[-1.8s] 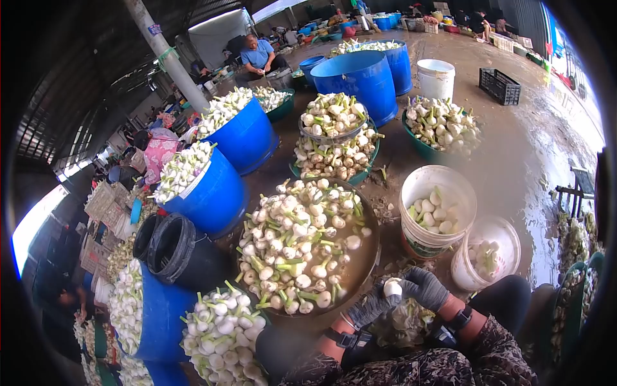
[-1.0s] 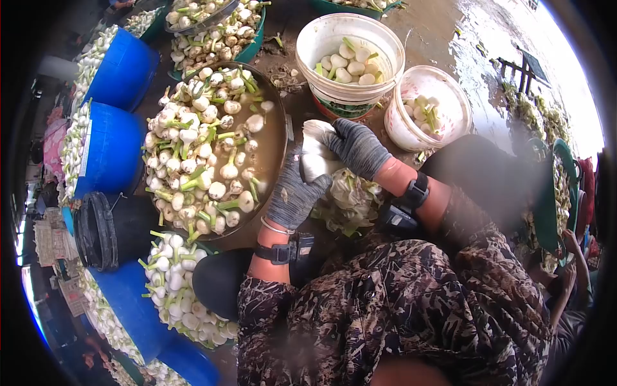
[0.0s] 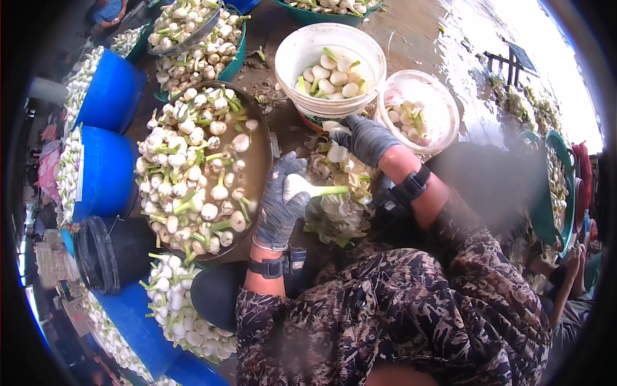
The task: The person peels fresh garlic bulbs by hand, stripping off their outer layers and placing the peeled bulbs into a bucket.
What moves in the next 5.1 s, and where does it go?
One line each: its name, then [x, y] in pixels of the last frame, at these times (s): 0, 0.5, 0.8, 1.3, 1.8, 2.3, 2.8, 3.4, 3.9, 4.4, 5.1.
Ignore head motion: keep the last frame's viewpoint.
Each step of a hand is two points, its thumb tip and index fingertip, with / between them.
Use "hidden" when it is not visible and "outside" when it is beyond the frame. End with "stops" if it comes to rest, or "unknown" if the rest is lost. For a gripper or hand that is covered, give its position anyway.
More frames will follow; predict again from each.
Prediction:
garlic bulb with green stem: [299, 188] [315, 72] hidden hidden hidden hidden hidden hidden hidden hidden hidden
garlic bulb with green stem: [241, 143] [241, 143] [237, 145] [249, 154] [301, 159] [295, 167] [277, 176] [290, 185] [290, 184] [299, 185] [294, 185]
left hand: [311, 192]/[295, 156] [250, 184]/[247, 173] [242, 198]/[241, 185] [237, 186]/[232, 180] [295, 169]/[294, 152] [299, 175]/[287, 158] [260, 180]/[277, 162] [279, 180]/[305, 160] [291, 185]/[306, 165] [303, 190]/[304, 168] [299, 199]/[293, 161]
right hand: [333, 133]/[346, 123] [305, 96]/[299, 107] [235, 152]/[224, 135] [244, 170]/[226, 132] [320, 153]/[320, 139] [311, 152]/[316, 149] [327, 126]/[326, 118] [306, 178]/[307, 168] [303, 174]/[303, 168] [304, 165]/[305, 162] [309, 192]/[299, 179]

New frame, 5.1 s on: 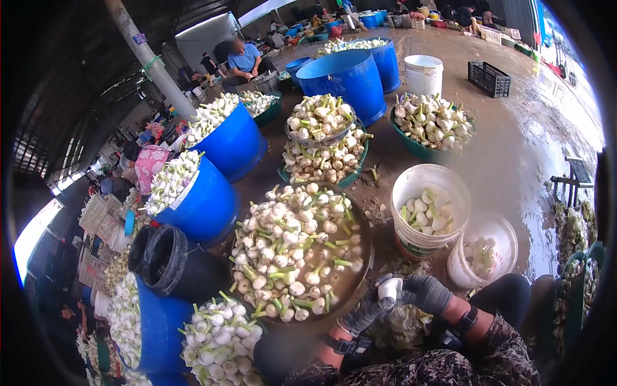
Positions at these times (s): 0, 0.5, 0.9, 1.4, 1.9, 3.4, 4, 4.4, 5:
garlic bulb with green stem: [389, 289] [389, 294] [377, 288] [354, 266] [433, 199] [419, 194] stops
garlic bulb with green stem: [356, 264] [356, 264] [356, 264] [356, 264] [356, 264] [387, 274] [377, 278] [379, 282] [387, 295]
left hand: [394, 298]/[394, 273] [396, 308]/[394, 283] [378, 285]/[388, 274] [354, 267]/[370, 260] [386, 287]/[387, 279] [390, 280]/[381, 271] [370, 278]/[377, 269] [384, 286]/[385, 268] [398, 297]/[398, 278]
right hand: [399, 296]/[393, 287] [399, 286]/[403, 285] [399, 289]/[404, 288] [409, 315]/[413, 299] [416, 219]/[422, 203] [407, 270]/[408, 267] [427, 250]/[429, 249] [399, 285]/[400, 277] [397, 288]/[400, 285]

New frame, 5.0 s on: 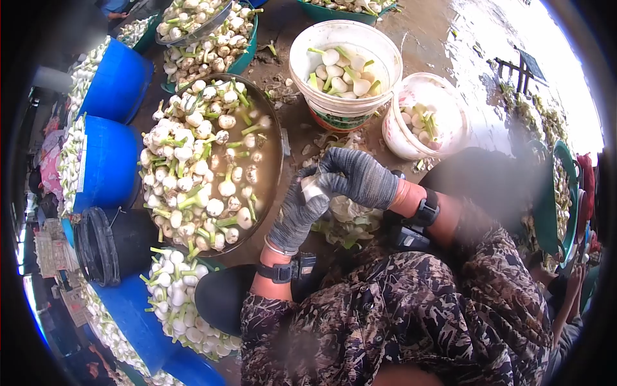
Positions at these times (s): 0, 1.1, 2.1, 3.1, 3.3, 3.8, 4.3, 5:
garlic bulb with green stem: [313, 188] [295, 171] hidden hidden hidden hidden hidden hidden
garlic bulb with green stem: hidden hidden [252, 136] [305, 167] [307, 167] [300, 171] [306, 177] [310, 183]
left hand: [324, 195]/[319, 164] [297, 177]/[296, 149] [265, 190]/[270, 176] [319, 166]/[305, 154] [310, 172]/[301, 156] [309, 174]/[296, 158] [297, 184]/[302, 157] [325, 199]/[313, 162]
right hand: [321, 181]/[324, 175] [338, 185]/[338, 139] [251, 137]/[254, 129] [327, 157]/[331, 150] [332, 145]/[336, 144] [324, 158]/[328, 152] [331, 163]/[323, 152] [319, 170]/[323, 171]

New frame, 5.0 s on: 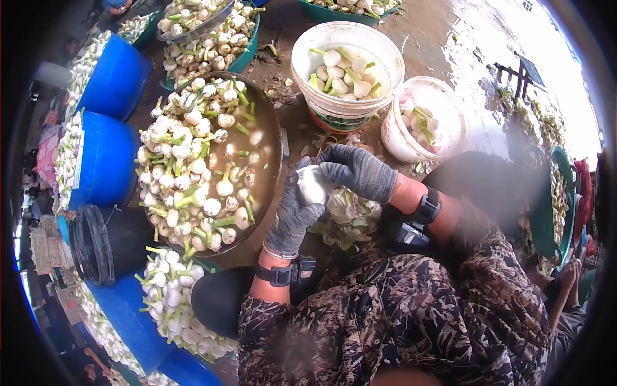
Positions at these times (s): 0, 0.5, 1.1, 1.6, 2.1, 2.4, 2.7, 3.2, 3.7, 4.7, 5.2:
garlic bulb with green stem: [255, 137] [255, 137] [255, 137] [255, 137] [255, 137] [255, 126] [262, 147] [307, 165] [306, 171] [317, 195] [311, 178]
left hand: [326, 200]/[315, 163] [328, 194]/[313, 155] [296, 174]/[311, 166] [287, 171]/[300, 160] [278, 190]/[282, 179] [261, 193]/[267, 181] [253, 184]/[250, 175] [307, 171]/[299, 157] [304, 182]/[300, 161] [330, 210]/[317, 167] [309, 186]/[302, 160]
right hand: [321, 171]/[324, 172] [326, 158]/[332, 155] [333, 180]/[335, 175] [314, 190]/[322, 162] [255, 129]/[242, 121] [261, 138]/[251, 131] [261, 157]/[258, 139] [327, 155]/[328, 146] [335, 140]/[337, 140] [320, 186]/[323, 177] [329, 157]/[335, 156]

